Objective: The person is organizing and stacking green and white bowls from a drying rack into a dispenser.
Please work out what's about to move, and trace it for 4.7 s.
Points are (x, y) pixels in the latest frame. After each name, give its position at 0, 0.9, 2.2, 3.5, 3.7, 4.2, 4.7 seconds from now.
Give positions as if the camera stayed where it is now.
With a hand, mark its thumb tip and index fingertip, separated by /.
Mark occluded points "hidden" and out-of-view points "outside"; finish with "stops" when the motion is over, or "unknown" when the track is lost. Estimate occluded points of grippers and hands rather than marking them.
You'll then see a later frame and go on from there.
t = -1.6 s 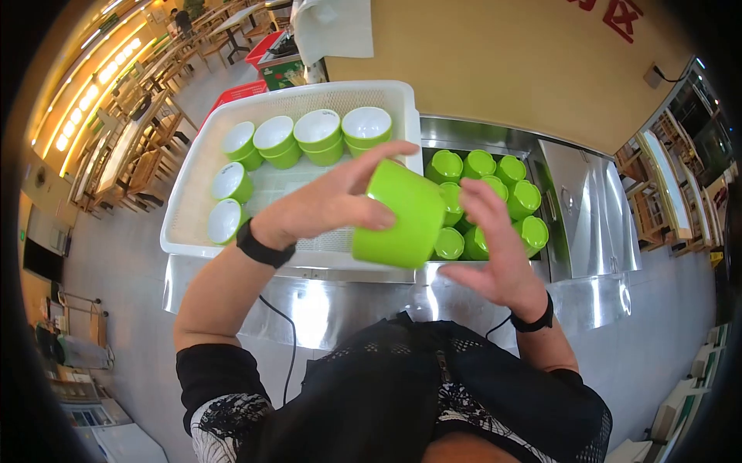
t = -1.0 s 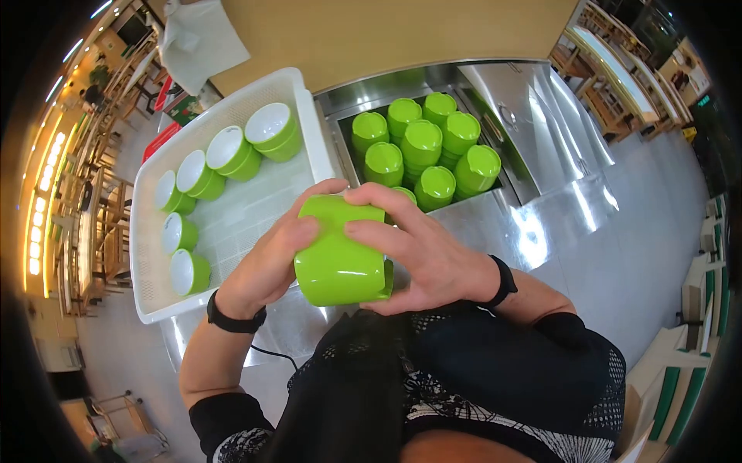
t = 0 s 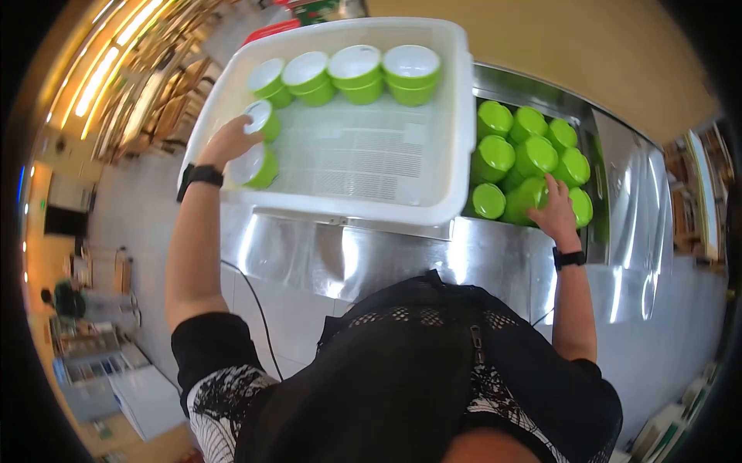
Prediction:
green bowl with white interior: (253, 166) (253, 166) (487, 196) (504, 190) (494, 192) (485, 197) (482, 199)
left hand: (261, 133)/(250, 118) (246, 155)/(234, 157) (454, 193)/(474, 173) (395, 221)/(400, 193) (395, 221)/(399, 193) (347, 175)/(347, 151) (303, 106)/(298, 100)
right hand: (531, 209)/(548, 171) (525, 207)/(539, 176) (477, 257)/(542, 173) (509, 210)/(528, 169) (502, 211)/(512, 171) (488, 212)/(494, 172) (488, 210)/(490, 177)

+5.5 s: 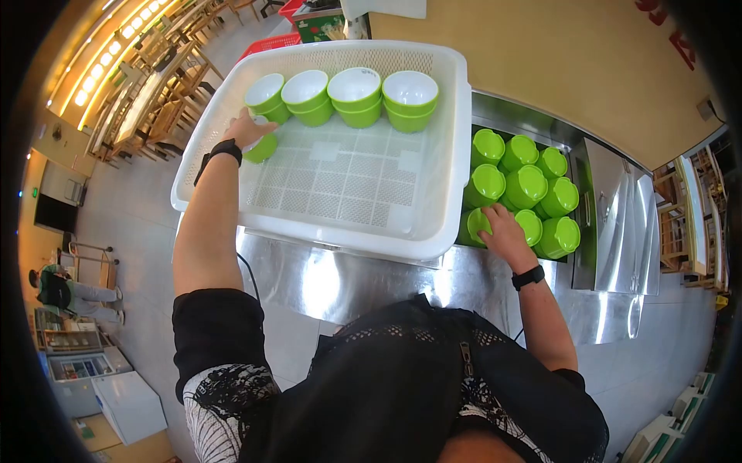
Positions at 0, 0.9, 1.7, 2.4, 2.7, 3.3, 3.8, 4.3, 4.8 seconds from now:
green bowl with white interior: (260, 140) (291, 160) (468, 239) (551, 148) (506, 138) (486, 142) (495, 142) stops
green bowl with white interior: (409, 91) (409, 91) (409, 91) (409, 91) (409, 91) (409, 91) (419, 94) (422, 80) (447, 124)
left hand: (275, 125)/(246, 107) (295, 169)/(287, 122) (454, 258)/(438, 162) (377, 232)/(380, 181) (345, 182)/(345, 138) (360, 132)/(363, 100) (424, 104)/(417, 60) (428, 95)/(421, 45) (450, 113)/(453, 76)
right hand: (483, 232)/(485, 206) (491, 237)/(496, 216) (448, 285)/(510, 242) (529, 165)/(567, 128) (505, 147)/(522, 114) (481, 152)/(488, 119) (490, 141)/(496, 118) (436, 187)/(437, 157) (440, 179)/(492, 100)

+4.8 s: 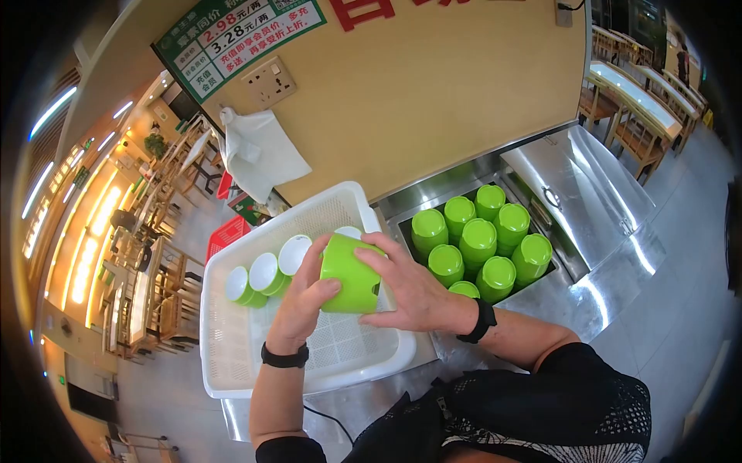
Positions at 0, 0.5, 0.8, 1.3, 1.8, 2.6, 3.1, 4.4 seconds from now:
green bowl with white interior: (351, 274) (365, 276) (366, 274) (364, 276) (440, 192) (456, 210) (454, 203) (462, 209)
left hand: (337, 279)/(336, 235) (346, 273)/(357, 248) (352, 278)/(356, 250) (346, 275)/(366, 266) (343, 262)/(359, 257) (349, 268)/(358, 265) (348, 269)/(356, 265) (320, 262)/(293, 226)
right hand: (368, 315)/(360, 247) (375, 315)/(378, 245) (375, 313)/(375, 245) (374, 313)/(374, 245) (442, 212)/(451, 162) (456, 214)/(454, 184) (449, 215)/(448, 184) (465, 282)/(461, 265)

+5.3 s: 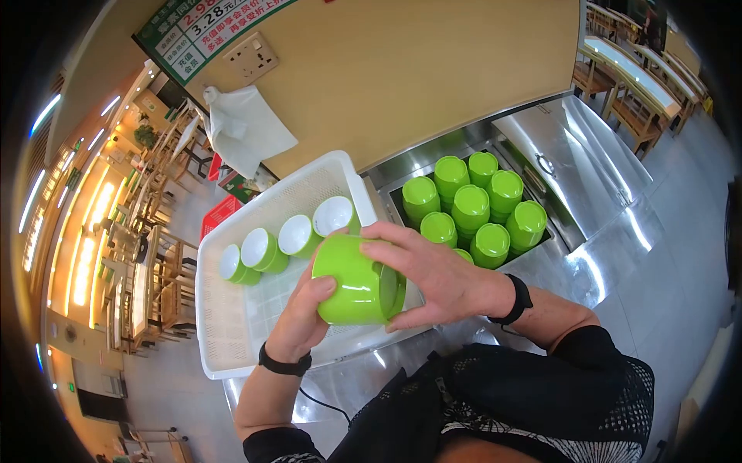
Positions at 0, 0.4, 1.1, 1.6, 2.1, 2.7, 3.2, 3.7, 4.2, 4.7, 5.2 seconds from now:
green bowl with white interior: (357, 280) (369, 294) (371, 285) (361, 279) (366, 278) (356, 304) (345, 311) (364, 304) (375, 300) (365, 296) (401, 257)
left hand: (332, 277)/(345, 231) (337, 282)/(359, 254) (378, 306)/(343, 236) (365, 304)/(329, 239) (322, 302)/(349, 273) (285, 308)/(341, 272) (273, 319)/(320, 282) (292, 312)/(334, 275) (386, 353)/(375, 341) (368, 346)/(364, 319) (350, 350)/(340, 313)
right hand: (394, 319)/(363, 244) (392, 328)/(366, 267) (389, 320)/(362, 244) (377, 317)/(355, 239) (380, 338)/(390, 229) (381, 358)/(373, 262) (385, 357)/(365, 306) (394, 356)/(367, 249) (392, 344)/(363, 241) (390, 317)/(361, 241) (414, 279)/(403, 209)

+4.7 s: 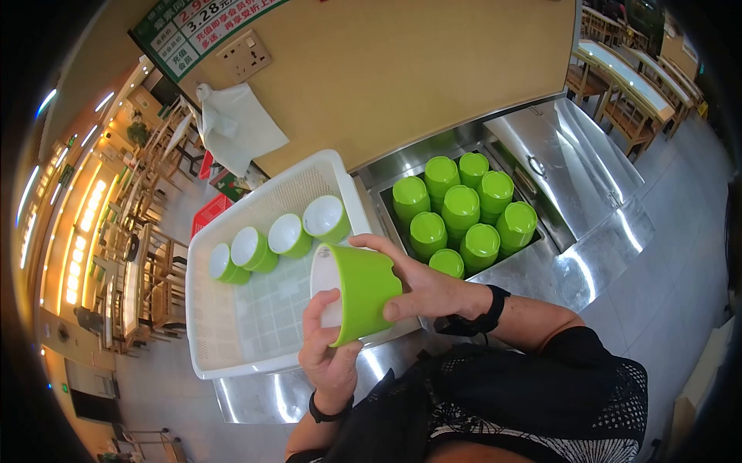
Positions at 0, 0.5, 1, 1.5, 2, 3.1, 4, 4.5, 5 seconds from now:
green bowl with white interior: (355, 294) (391, 255) (455, 201) (522, 163) (450, 195) (469, 155) (467, 169) stops
green bowl with white interior: (289, 235) (289, 235) (289, 235) (289, 235) (289, 235) (289, 235) (289, 235) (287, 234) (306, 254)
left hand: (358, 344)/(354, 317) (340, 348)/(329, 312) (289, 265)/(278, 243) (322, 228)/(311, 204) (328, 247)/(321, 227) (330, 252)/(322, 228) (327, 256)/(320, 239) (308, 239)/(293, 220) (305, 247)/(301, 237)
right hand: (379, 315)/(351, 239) (403, 278)/(393, 208) (473, 213)/(471, 173) (524, 161)/(541, 152) (453, 206)/(467, 163) (464, 164)/(465, 137) (426, 172)/(420, 149) (335, 296)/(321, 281) (326, 289)/(317, 275)

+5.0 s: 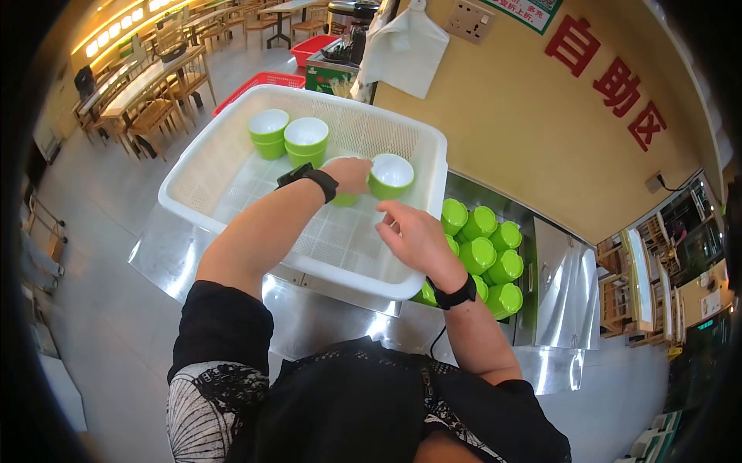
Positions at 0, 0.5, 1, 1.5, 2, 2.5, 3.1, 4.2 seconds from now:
green bowl with white interior: (343, 185) (349, 192) (341, 212) (361, 211) (374, 177) (392, 181) (508, 231) (465, 287)
left hand: (362, 180)/(363, 170) (356, 177)/(361, 167) (343, 196)/(350, 186) (358, 201)/(361, 189) (377, 175)/(388, 172) (400, 178)/(419, 173) (378, 168)/(376, 151) (379, 181)/(373, 172)
right hand: (382, 226)/(382, 209) (377, 218)/(377, 201) (379, 215)/(380, 201) (381, 209)/(387, 185) (374, 213)/(401, 161) (382, 211)/(422, 158) (502, 234)/(526, 227) (441, 274)/(454, 251)

